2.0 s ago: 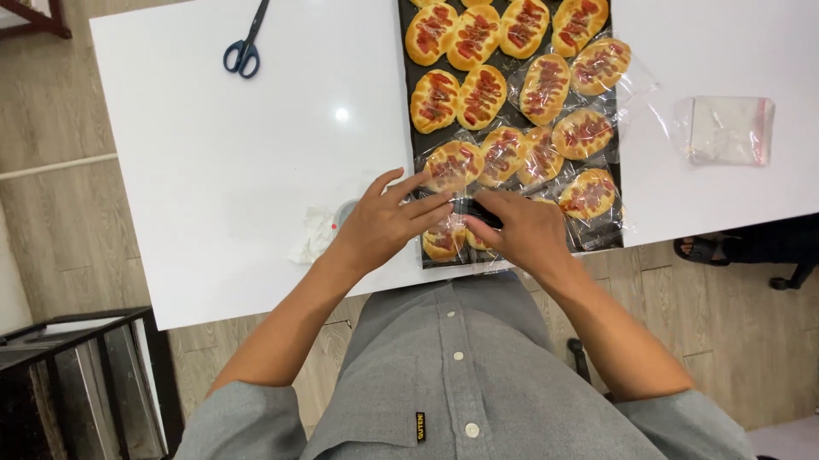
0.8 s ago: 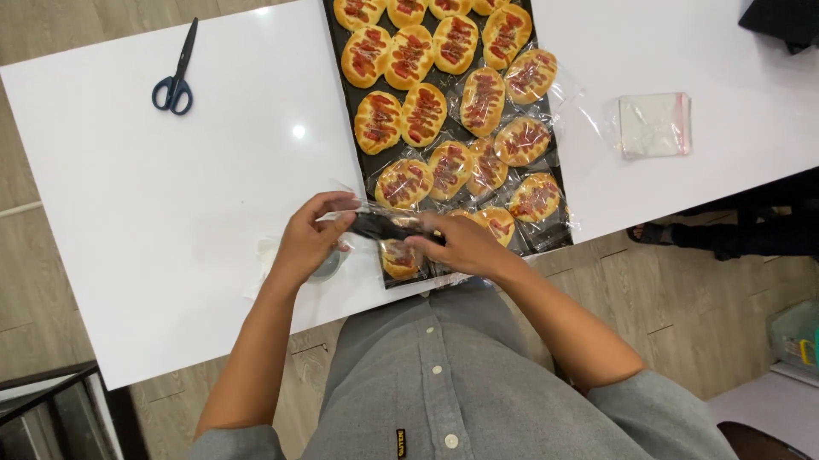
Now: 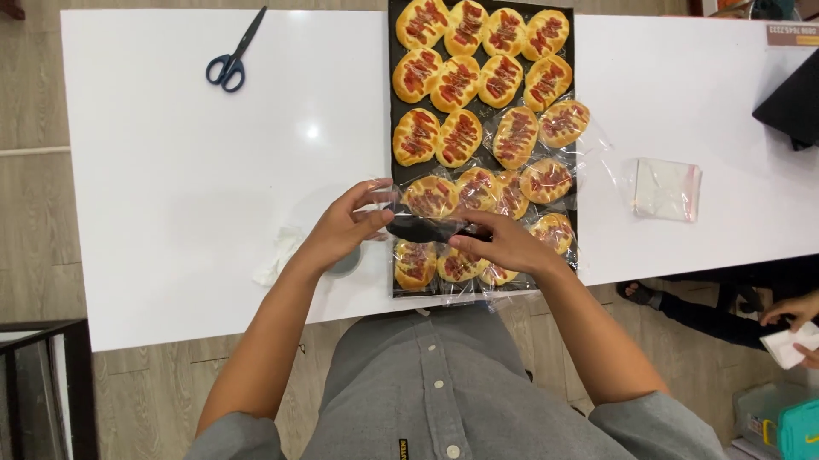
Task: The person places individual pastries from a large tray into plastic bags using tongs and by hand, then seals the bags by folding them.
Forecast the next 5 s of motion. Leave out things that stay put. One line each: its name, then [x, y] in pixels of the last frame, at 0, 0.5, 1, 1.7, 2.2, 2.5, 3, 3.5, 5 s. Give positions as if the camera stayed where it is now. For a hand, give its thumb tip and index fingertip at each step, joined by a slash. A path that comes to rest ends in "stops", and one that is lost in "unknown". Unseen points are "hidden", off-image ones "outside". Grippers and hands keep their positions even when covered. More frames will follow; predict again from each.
black tongs: [435, 230] [499, 152] [486, 143] [539, 142] [503, 182] [455, 236] [458, 227] [470, 192] [446, 225]
oval pastry with red topping: [458, 137] [458, 137] [464, 130] [525, 101] [470, 160] [410, 226] [421, 209] [440, 170] [381, 132]
oval pastry with red topping: [416, 135] [416, 135] [416, 135] [512, 151] [485, 152] [471, 153] stops
clear plastic bag: [409, 215] [355, 217] [330, 230] [350, 209] [357, 187] [397, 175] [423, 164] [440, 155] [389, 139]
left hand: [394, 213]/[388, 183] [323, 195]/[331, 183] [282, 224]/[301, 203] [305, 190]/[328, 176] [317, 166]/[331, 151] [418, 186]/[417, 160] [437, 173]/[439, 123] [398, 171]/[387, 124] [369, 128]/[361, 130]
right hand: [449, 239]/[446, 219] [501, 163]/[512, 171] [491, 158]/[499, 154] [538, 168]/[549, 155] [518, 203]/[519, 189] [475, 252]/[469, 234] [479, 247]/[471, 229] [483, 218]/[480, 208] [454, 244]/[459, 256]

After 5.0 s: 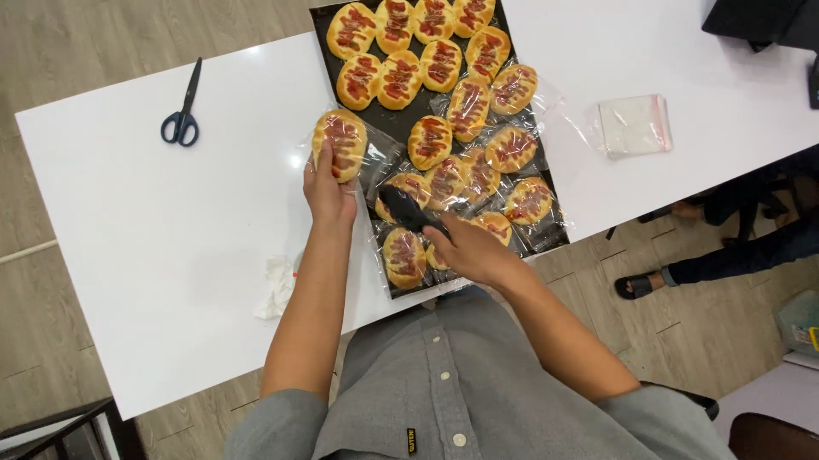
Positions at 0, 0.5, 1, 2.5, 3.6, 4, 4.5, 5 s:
black tongs: [416, 216] [639, 154] [569, 122] [451, 235] [436, 232] [436, 215] [437, 211] [429, 210]
oval pastry with red topping: [339, 144] [381, 143] stops
clear plastic bag: [348, 148] [381, 145] stops
clear plastic bag: hidden hidden hidden [401, 215] [401, 237] [396, 202] [414, 197] [413, 200]
left hand: [323, 144]/[319, 147] [379, 190]/[353, 167] [452, 206]/[442, 191] [362, 224]/[358, 209] [417, 269]/[422, 253] [375, 208]/[310, 164] [376, 174]/[380, 162] [390, 180]/[391, 163]
right hand: [426, 232]/[438, 242] [606, 175]/[614, 184] [577, 147]/[579, 140] [464, 250]/[459, 233] [421, 239]/[426, 234] [440, 225]/[450, 203] [460, 219]/[452, 207] [453, 221]/[447, 218]

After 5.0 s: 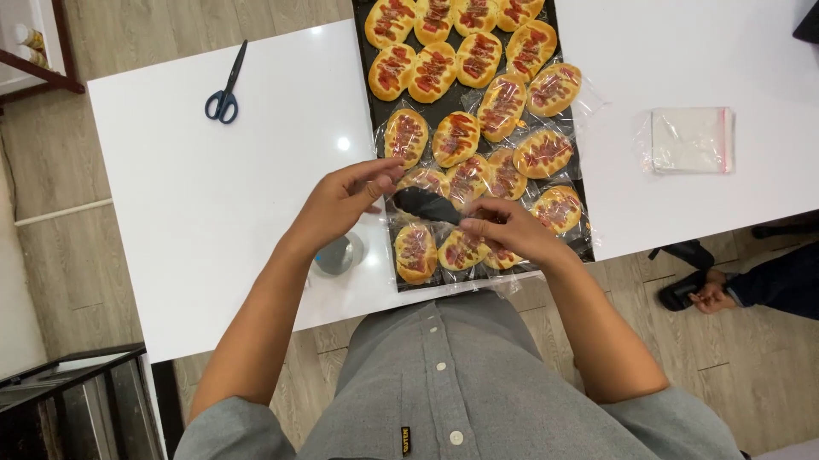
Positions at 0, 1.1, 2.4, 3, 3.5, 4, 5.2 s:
black tongs: [442, 210] [402, 232] [401, 294] [504, 113] outside [688, 232] [513, 129]
clear plastic bag: [422, 198] [382, 234] [376, 337] [358, 318] [342, 280] [325, 325] [370, 291]
left hand: [395, 177]/[402, 159] [357, 223]/[359, 197] [370, 387]/[351, 344] [338, 339]/[329, 313] [301, 286]/[315, 267] [277, 348]/[294, 309] [330, 299]/[329, 274]
right hand: [463, 224]/[460, 220] [418, 250]/[425, 231] [420, 285]/[436, 280] [535, 131]/[500, 144] outside [729, 228]/[650, 230] [526, 137]/[524, 136]

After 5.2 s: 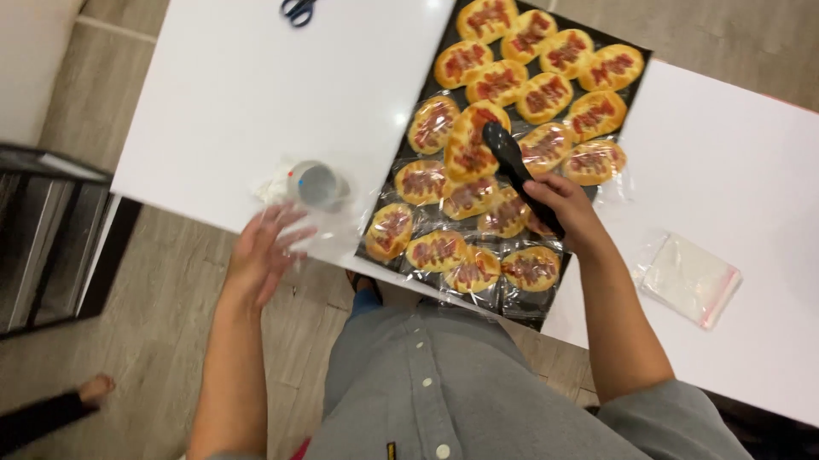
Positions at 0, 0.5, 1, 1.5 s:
black tongs: [520, 172] [383, 196] [378, 155] [376, 150]
oval pastry with red topping: [475, 141] [337, 184] [355, 115] [363, 105]
clear plastic bag: [314, 233] [309, 149] [341, 87] [346, 87]
left hand: [273, 216]/[290, 199] [313, 135]/[328, 103] [293, 123]/[297, 120] [313, 147]/[313, 151]
right hand: [526, 186]/[526, 185] [398, 216]/[398, 203] [377, 184]/[384, 177] [369, 175]/[377, 171]

